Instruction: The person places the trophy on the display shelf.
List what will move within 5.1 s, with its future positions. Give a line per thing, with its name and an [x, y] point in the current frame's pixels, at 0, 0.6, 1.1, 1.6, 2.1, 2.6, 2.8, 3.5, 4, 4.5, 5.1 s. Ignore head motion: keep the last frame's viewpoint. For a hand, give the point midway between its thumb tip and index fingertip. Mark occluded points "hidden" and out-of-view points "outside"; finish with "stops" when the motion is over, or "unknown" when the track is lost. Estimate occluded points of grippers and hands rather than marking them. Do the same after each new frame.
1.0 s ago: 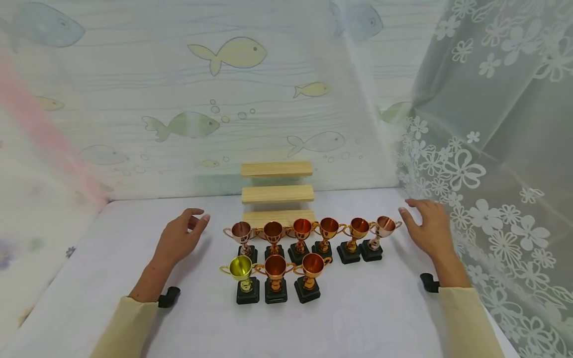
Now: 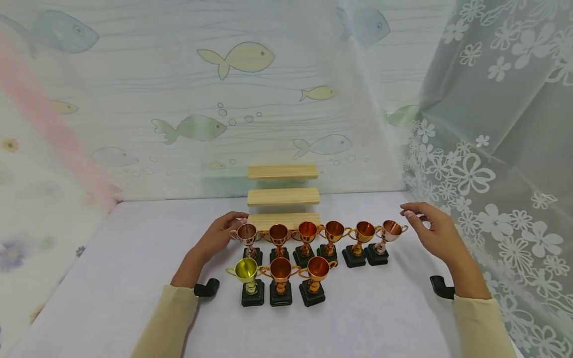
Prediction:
rose-gold trophy with black base: [385, 242] [385, 242] [385, 242] [385, 242] [385, 243] [388, 241] [392, 239] [402, 222] [402, 211] [386, 179] [356, 157]
right hand: [400, 212] [399, 224] [396, 230] [391, 240] [380, 245] [384, 242] [388, 240] [398, 227] [398, 215] [382, 184] [351, 161]

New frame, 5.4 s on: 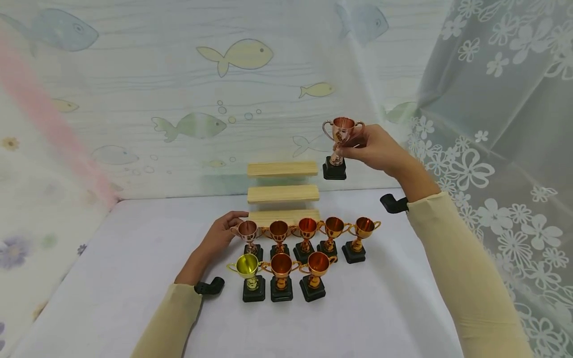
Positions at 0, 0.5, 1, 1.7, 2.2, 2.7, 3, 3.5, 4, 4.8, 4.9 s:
rose-gold trophy with black base: [339, 148] [313, 140] [291, 140] [271, 144] [263, 148] stops
right hand: [336, 151] [309, 143] [287, 142] [267, 146] [259, 149] [256, 148] [256, 149] [256, 150] [262, 153] [290, 171] [296, 174]

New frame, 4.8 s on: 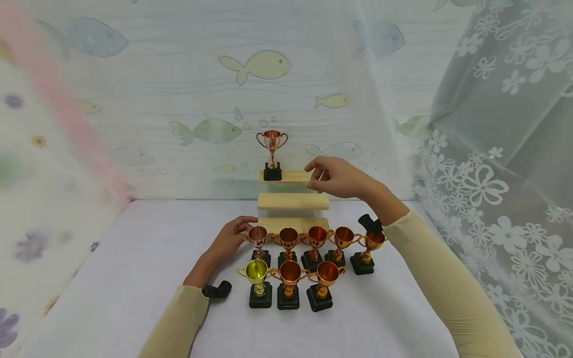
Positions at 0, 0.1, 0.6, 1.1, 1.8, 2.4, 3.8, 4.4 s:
right hand: [303, 179] [309, 181] [341, 198] [362, 215] [368, 235] [366, 247] [365, 250] [372, 247]

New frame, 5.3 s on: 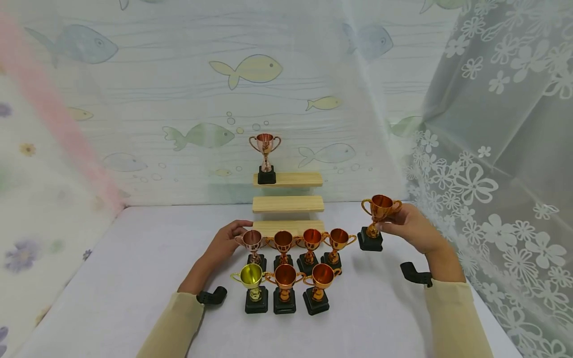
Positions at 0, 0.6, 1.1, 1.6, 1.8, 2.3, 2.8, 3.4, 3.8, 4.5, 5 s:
amber-gold trophy with black base: [376, 222] [374, 207] [356, 188] [333, 169] [328, 162] [313, 158] [300, 154] [293, 156] stops
right hand: [373, 224] [370, 207] [352, 189] [329, 172] [324, 165] [309, 160] [297, 156] [289, 156] [290, 155] [288, 157] [288, 160]

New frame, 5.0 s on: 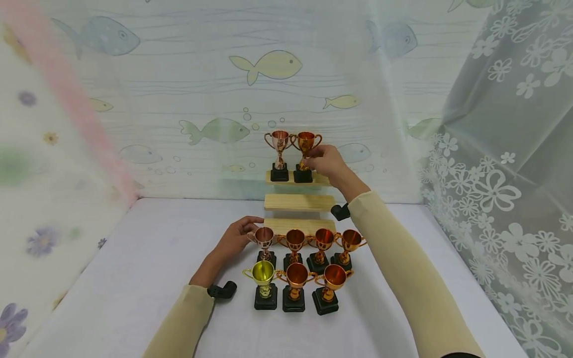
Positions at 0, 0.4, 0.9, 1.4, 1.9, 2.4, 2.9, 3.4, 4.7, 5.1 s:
right hand: [303, 158] [306, 160] [312, 168] [329, 178] [348, 195] [356, 209] [358, 225] [354, 247] [343, 252] [345, 252]

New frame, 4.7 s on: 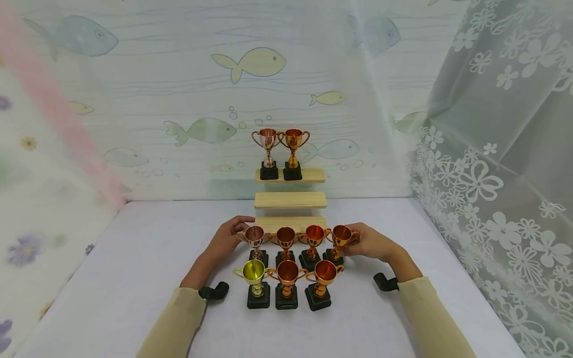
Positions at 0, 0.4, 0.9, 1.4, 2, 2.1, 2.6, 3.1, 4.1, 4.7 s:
orange-bronze trophy with black base: [338, 247] [339, 246] [342, 243] [346, 238] [348, 228] [348, 225] [341, 214] [336, 198] [325, 163] [319, 156]
right hand: [334, 248] [336, 248] [339, 245] [343, 240] [345, 231] [344, 228] [338, 216] [332, 201] [321, 167] [314, 160]

